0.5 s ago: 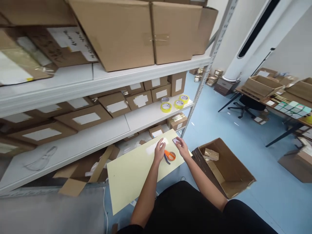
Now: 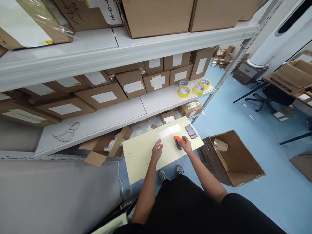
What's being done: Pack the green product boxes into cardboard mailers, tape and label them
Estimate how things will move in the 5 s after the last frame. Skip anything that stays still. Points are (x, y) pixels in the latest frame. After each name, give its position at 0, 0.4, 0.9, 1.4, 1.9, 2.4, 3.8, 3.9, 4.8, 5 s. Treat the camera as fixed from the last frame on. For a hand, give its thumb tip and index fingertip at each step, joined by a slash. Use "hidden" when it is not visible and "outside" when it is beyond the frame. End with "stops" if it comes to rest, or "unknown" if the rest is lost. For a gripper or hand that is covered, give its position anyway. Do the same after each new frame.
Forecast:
orange and blue tape dispenser: (179, 142) (180, 143) (184, 146) (186, 132) (176, 134) (164, 141) (172, 117) (173, 114) (171, 110) (171, 102)
left hand: (163, 144)/(162, 140) (169, 153)/(168, 151) (174, 155)/(173, 153) (173, 143)/(172, 141) (169, 140)/(169, 135) (154, 144)/(157, 144) (172, 119)/(174, 111) (179, 123)/(182, 112) (176, 131)/(178, 119) (177, 133)/(179, 121)
right hand: (180, 141)/(181, 136) (178, 150)/(179, 144) (184, 148)/(185, 146) (189, 138)/(186, 134) (179, 137)/(181, 138) (163, 149)/(164, 139) (175, 119)/(172, 116) (176, 116)/(174, 115) (172, 110)/(171, 112) (172, 105)/(172, 106)

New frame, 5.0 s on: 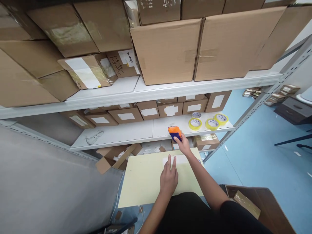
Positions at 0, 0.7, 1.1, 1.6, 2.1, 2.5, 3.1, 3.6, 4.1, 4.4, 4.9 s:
orange and blue tape dispenser: (175, 133) (175, 127) (178, 127) stops
green product box: hidden hidden outside outside outside outside outside outside outside outside (129, 188)
left hand: (172, 169)/(175, 157) (157, 155)/(154, 144) (144, 165)/(142, 158) (108, 219)/(102, 210) outside outside outside outside outside outside (126, 200)/(124, 187)
right hand: (175, 137)/(176, 136) (177, 129)/(176, 126) (167, 142)/(166, 137) (120, 193)/(118, 186) outside outside outside outside outside outside (132, 192)/(134, 179)

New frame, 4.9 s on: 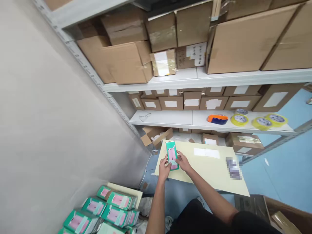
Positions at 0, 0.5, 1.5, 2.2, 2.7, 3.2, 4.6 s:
green product box: (172, 155) (187, 152) (181, 153) (179, 151) (180, 153) (179, 152) (178, 149)
left hand: (170, 163)/(167, 154) (186, 155)/(181, 147) (180, 158)/(183, 151) (180, 147)/(181, 146) (179, 149)/(180, 147) (177, 152)/(180, 148) unknown
right hand: (174, 159)/(174, 151) (190, 153)/(190, 150) (183, 159)/(184, 152) (182, 159)/(183, 152) (181, 156)/(182, 151) (183, 153)/(184, 150) (180, 151)/(183, 147)

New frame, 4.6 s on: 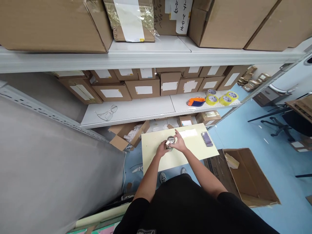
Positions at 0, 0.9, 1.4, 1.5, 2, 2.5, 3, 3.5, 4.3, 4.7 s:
white cylindrical bottle: (171, 141) (171, 137) (173, 131) (173, 130) (172, 133) (171, 135) (171, 137) (169, 142) (169, 147) (169, 147)
right hand: (171, 144)/(173, 139) (171, 133)/(175, 130) (171, 142)/(179, 124) (172, 142)/(179, 124) (172, 144)/(179, 126) (170, 146)/(179, 128) (171, 148)/(178, 131) (174, 148)/(175, 146) (174, 146)/(176, 149) (173, 151)/(173, 148)

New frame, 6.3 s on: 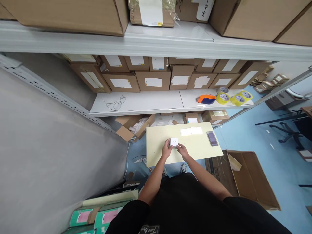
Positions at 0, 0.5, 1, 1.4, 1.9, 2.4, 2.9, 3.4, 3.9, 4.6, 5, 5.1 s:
orange and blue tape dispenser: (206, 99) (206, 99) (206, 99) (206, 99) (201, 99) (208, 105) (211, 138) (202, 145) stops
green product box: (174, 143) (154, 132) stops
left hand: (172, 145)/(171, 139) (155, 132)/(152, 128) (149, 135)/(146, 135) (173, 132)/(171, 131) (176, 139)/(172, 139) (187, 139)/(182, 139) (199, 137)/(195, 136) (184, 154)/(181, 152) (173, 175)/(168, 165) outside outside outside
right hand: (176, 145)/(176, 144) (156, 133)/(156, 133) (163, 133)/(163, 129) (199, 116)/(200, 110) (206, 102)/(204, 98) (215, 112)/(213, 108) (216, 142)/(215, 140) (206, 146)/(205, 145) (198, 149)/(195, 141) outside/(122, 219) outside outside

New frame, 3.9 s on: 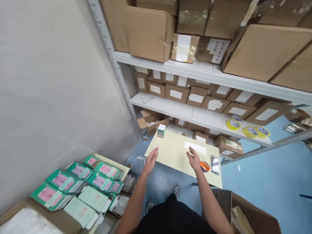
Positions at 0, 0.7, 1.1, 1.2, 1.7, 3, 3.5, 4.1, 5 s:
flat cardboard mailer with white labels: hidden outside outside outside outside outside (52, 214) (152, 153) (171, 146)
left hand: (158, 154)/(158, 149) (68, 226)/(70, 215) outside outside outside unknown
right hand: (188, 152)/(189, 147) (111, 175)/(112, 166) outside/(52, 227) outside outside outside (81, 217)/(85, 188) (168, 166)/(169, 151) (173, 159)/(173, 155)

